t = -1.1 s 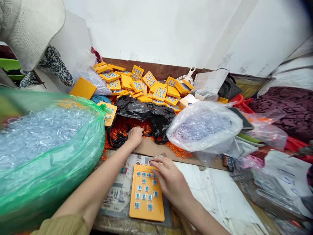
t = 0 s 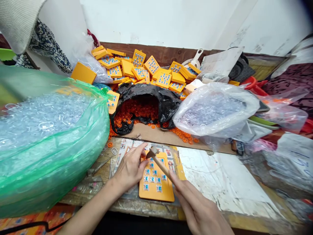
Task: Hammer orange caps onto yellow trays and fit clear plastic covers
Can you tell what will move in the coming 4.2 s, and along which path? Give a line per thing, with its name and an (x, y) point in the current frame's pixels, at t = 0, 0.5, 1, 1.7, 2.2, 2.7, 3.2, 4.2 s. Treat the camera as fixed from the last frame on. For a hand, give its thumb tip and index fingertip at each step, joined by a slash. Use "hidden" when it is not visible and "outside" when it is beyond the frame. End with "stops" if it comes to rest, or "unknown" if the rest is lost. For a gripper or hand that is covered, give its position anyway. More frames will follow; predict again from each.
hammer with wooden handle: (169, 175) (169, 174) (177, 177) (185, 175) (181, 177) (184, 179) (182, 179) (187, 182)
left hand: (145, 159)/(147, 144) (146, 159)/(148, 143) (146, 160)/(146, 142) (154, 132)/(155, 136) (151, 160)/(153, 143) (148, 156)/(149, 139) (135, 128)/(139, 126) (132, 157)/(136, 158)
right hand: (179, 193)/(170, 169) (181, 192)/(172, 169) (181, 191)/(175, 170) (181, 178)/(184, 164) (188, 195)/(183, 173) (176, 195)/(182, 171) (175, 197)/(181, 171) (186, 197)/(186, 176)

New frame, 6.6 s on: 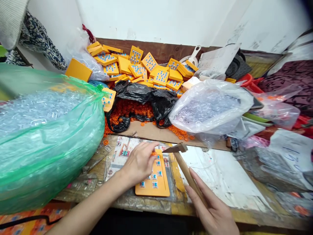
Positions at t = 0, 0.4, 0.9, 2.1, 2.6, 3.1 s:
hammer with wooden handle: (190, 180) (182, 179) (195, 176) hidden (180, 174) (191, 175)
left hand: (152, 155)/(158, 145) (156, 160)/(160, 144) (146, 127)/(149, 128) (158, 165)/(162, 149) (124, 122)/(123, 121) (130, 158)/(132, 160)
right hand: (190, 188)/(187, 172) (186, 194)/(181, 172) (192, 182)/(194, 169) unknown

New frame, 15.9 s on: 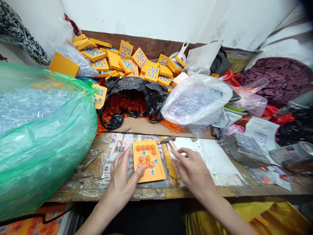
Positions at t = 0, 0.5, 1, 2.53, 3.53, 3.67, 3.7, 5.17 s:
hammer with wooden handle: (183, 162) (189, 170) stops
orange cap: (141, 159) hidden hidden (153, 186) (170, 215) (176, 186) (176, 186) hidden
small blue and white insert: hidden hidden hidden hidden hidden (152, 206) (150, 200) (143, 160)
left hand: (140, 165)/(129, 148) (150, 177)/(137, 139) (150, 179)/(140, 144) (155, 183)/(150, 182) unknown
right hand: (175, 158)/(168, 150) (145, 164)/(135, 162) (145, 162)/(142, 163) (154, 187)/(143, 184) (170, 218)/(167, 215) (183, 186)/(181, 181) (191, 177)/(189, 173) (147, 156)/(144, 161)

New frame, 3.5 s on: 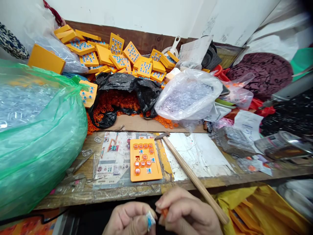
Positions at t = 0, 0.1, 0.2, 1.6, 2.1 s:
yellow tray with blue inserts: (145, 159) (145, 159) (145, 159) (138, 159) (137, 158)
orange cap: (165, 213) (171, 182) (171, 182) hidden hidden
small blue and white insert: hidden (147, 205) (145, 199) (138, 157) hidden
right hand: (165, 216)/(162, 213) (178, 181)/(176, 177) (185, 172)/(183, 168) (142, 154)/(139, 159) (143, 155)/(141, 162)

